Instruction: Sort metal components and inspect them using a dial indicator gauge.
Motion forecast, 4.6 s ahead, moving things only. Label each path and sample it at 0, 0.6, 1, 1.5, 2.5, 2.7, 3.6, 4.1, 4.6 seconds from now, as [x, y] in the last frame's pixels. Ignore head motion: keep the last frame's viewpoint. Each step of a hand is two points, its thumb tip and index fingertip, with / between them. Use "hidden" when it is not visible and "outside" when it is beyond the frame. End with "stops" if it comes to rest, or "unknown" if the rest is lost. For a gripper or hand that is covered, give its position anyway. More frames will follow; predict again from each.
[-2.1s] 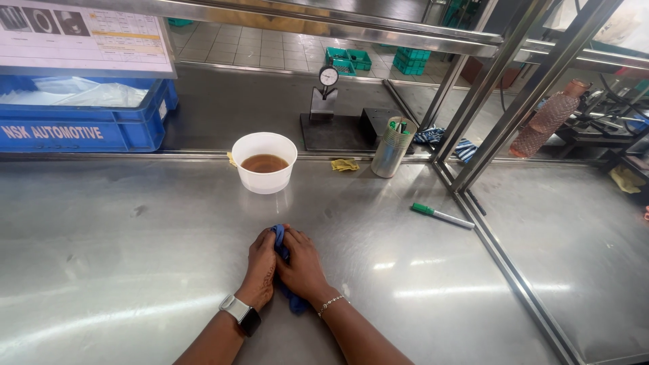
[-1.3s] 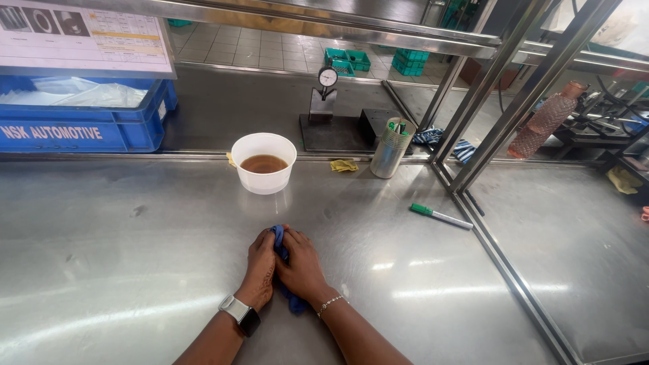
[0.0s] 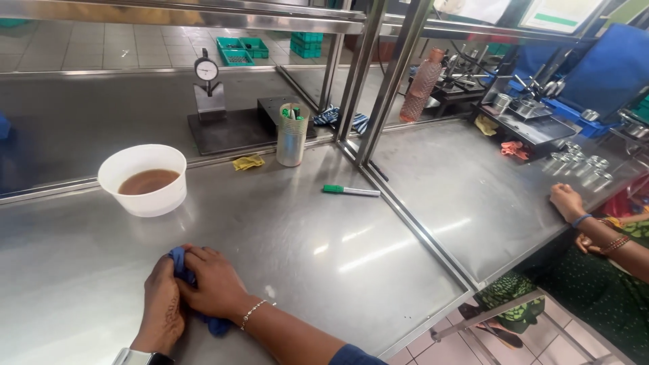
blue cloth: [191, 286] [192, 286] [193, 287] [194, 288] [197, 289] [197, 289] [200, 294] [205, 292] [198, 279]
left hand: [171, 257]/[187, 248] [173, 257]/[190, 247] [175, 257]/[190, 248] [174, 257]/[192, 247] [174, 256]/[194, 248] [175, 256]/[195, 248] [187, 256]/[197, 245] [202, 265]/[206, 250] [183, 266]/[179, 251]
right hand: [179, 284]/[183, 265] [181, 283]/[187, 267] [181, 283]/[188, 267] [183, 284]/[188, 266] [184, 283]/[181, 261] [184, 283]/[182, 262] [190, 273]/[187, 239] [194, 274]/[198, 235] [188, 285]/[195, 236]

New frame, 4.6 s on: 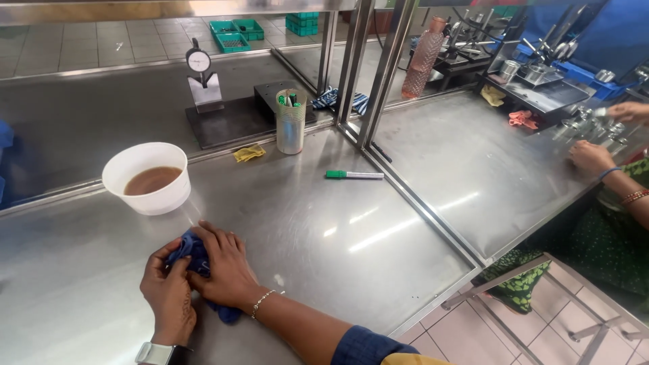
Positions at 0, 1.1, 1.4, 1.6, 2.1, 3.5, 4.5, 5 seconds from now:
blue cloth: [202, 270] [206, 279] [207, 282] [208, 282] [209, 283] [189, 278] stops
cylindrical pen holder with markers: [291, 122] [291, 122] [291, 122] [291, 122] [291, 122] [260, 165] [224, 265] [220, 259]
translucent plastic pipette: hidden hidden hidden hidden hidden hidden [222, 271] [264, 188]
left hand: [188, 258]/[183, 243] [202, 250]/[205, 244] [201, 251]/[202, 244] [202, 251]/[203, 245] [205, 250]/[206, 245] [226, 250]/[199, 226] [256, 278]/[219, 232] [253, 273]/[208, 226]
right hand: [193, 276]/[196, 228] [205, 268]/[199, 254] [204, 266]/[199, 252] [203, 265]/[199, 251] [207, 265]/[203, 253] [271, 176]/[276, 177] [227, 278]/[219, 266] [299, 169]/[292, 165]

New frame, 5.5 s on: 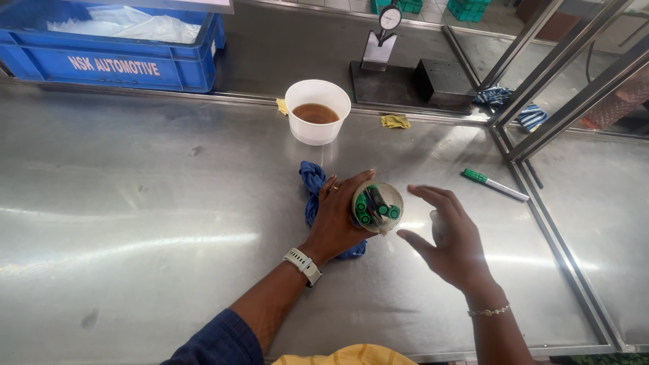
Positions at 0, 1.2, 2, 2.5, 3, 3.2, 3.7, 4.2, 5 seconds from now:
cylindrical pen holder with markers: [374, 206] [471, 102] [478, 102] stops
translucent plastic pipette: [436, 225] hidden [401, 207] [386, 190] [428, 150] [412, 161] [427, 139] [409, 167] [408, 161]
left hand: [385, 233]/[371, 173] [374, 229]/[354, 181] [388, 217]/[371, 180] [373, 199]/[366, 205] [363, 198]/[360, 190] [365, 202]/[363, 194] [370, 217]/[369, 207] [374, 222]/[374, 212] [366, 220]/[345, 170]
right hand: [400, 236]/[414, 189] [471, 76]/[509, 74] [424, 155]/[410, 148] [413, 168]/[398, 177] [443, 161]/[435, 155] [418, 165]/[417, 158] [412, 162]/[423, 140] [402, 169]/[409, 156] [395, 177]/[394, 160]

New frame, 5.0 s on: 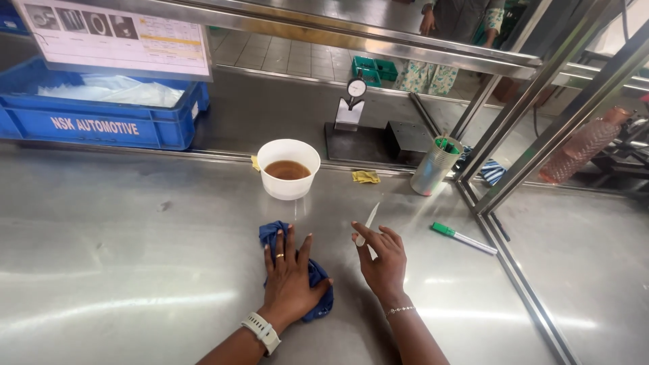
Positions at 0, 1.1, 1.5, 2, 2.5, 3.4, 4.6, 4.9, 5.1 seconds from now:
translucent plastic pipette: [368, 223] [365, 204] [365, 200] [345, 235] [356, 234] [355, 234] [359, 234] [353, 234] [351, 232]
left hand: [331, 283]/[310, 231] [335, 288]/[315, 246] [337, 287]/[318, 244] [336, 291]/[317, 249] [337, 292]/[318, 249] [338, 291]/[320, 248] [320, 242]/[317, 241] [313, 237]/[310, 239] [310, 234]/[310, 243]
right hand: [357, 239]/[355, 222] [351, 239]/[352, 215] [352, 238]/[352, 213] [342, 243]/[346, 226] [355, 236]/[358, 221] [348, 243]/[351, 226] [394, 223]/[375, 228] [396, 225]/[375, 225] [394, 223]/[376, 222]

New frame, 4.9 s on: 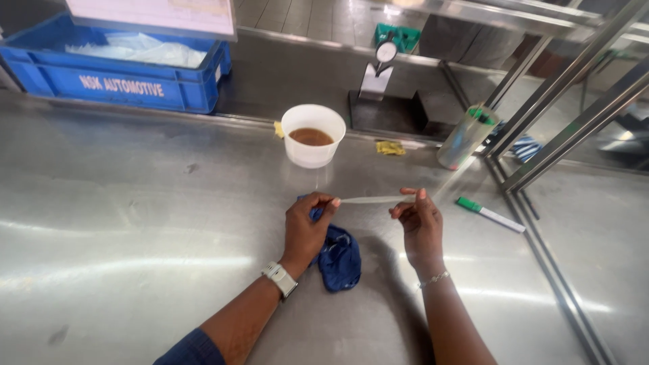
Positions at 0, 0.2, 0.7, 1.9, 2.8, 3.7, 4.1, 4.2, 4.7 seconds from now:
translucent plastic pipette: [379, 200] [378, 199] [377, 198] [380, 199] [381, 198] [408, 186] [385, 198] [384, 200] [379, 204]
left hand: [340, 202]/[336, 204] [336, 198]/[336, 208] [334, 197]/[335, 211] [339, 201]/[339, 207] [341, 206]/[340, 206] [353, 249]/[348, 234] [359, 256]/[347, 253] [360, 257]/[342, 259] [362, 260]/[343, 263]
right hand: [424, 192]/[402, 193] [422, 191]/[403, 190] [418, 192]/[402, 191] [418, 193]/[405, 191] [420, 194]/[407, 187] [415, 202]/[422, 198] [392, 213]/[402, 207] [390, 215]/[399, 208] [387, 214]/[396, 211]

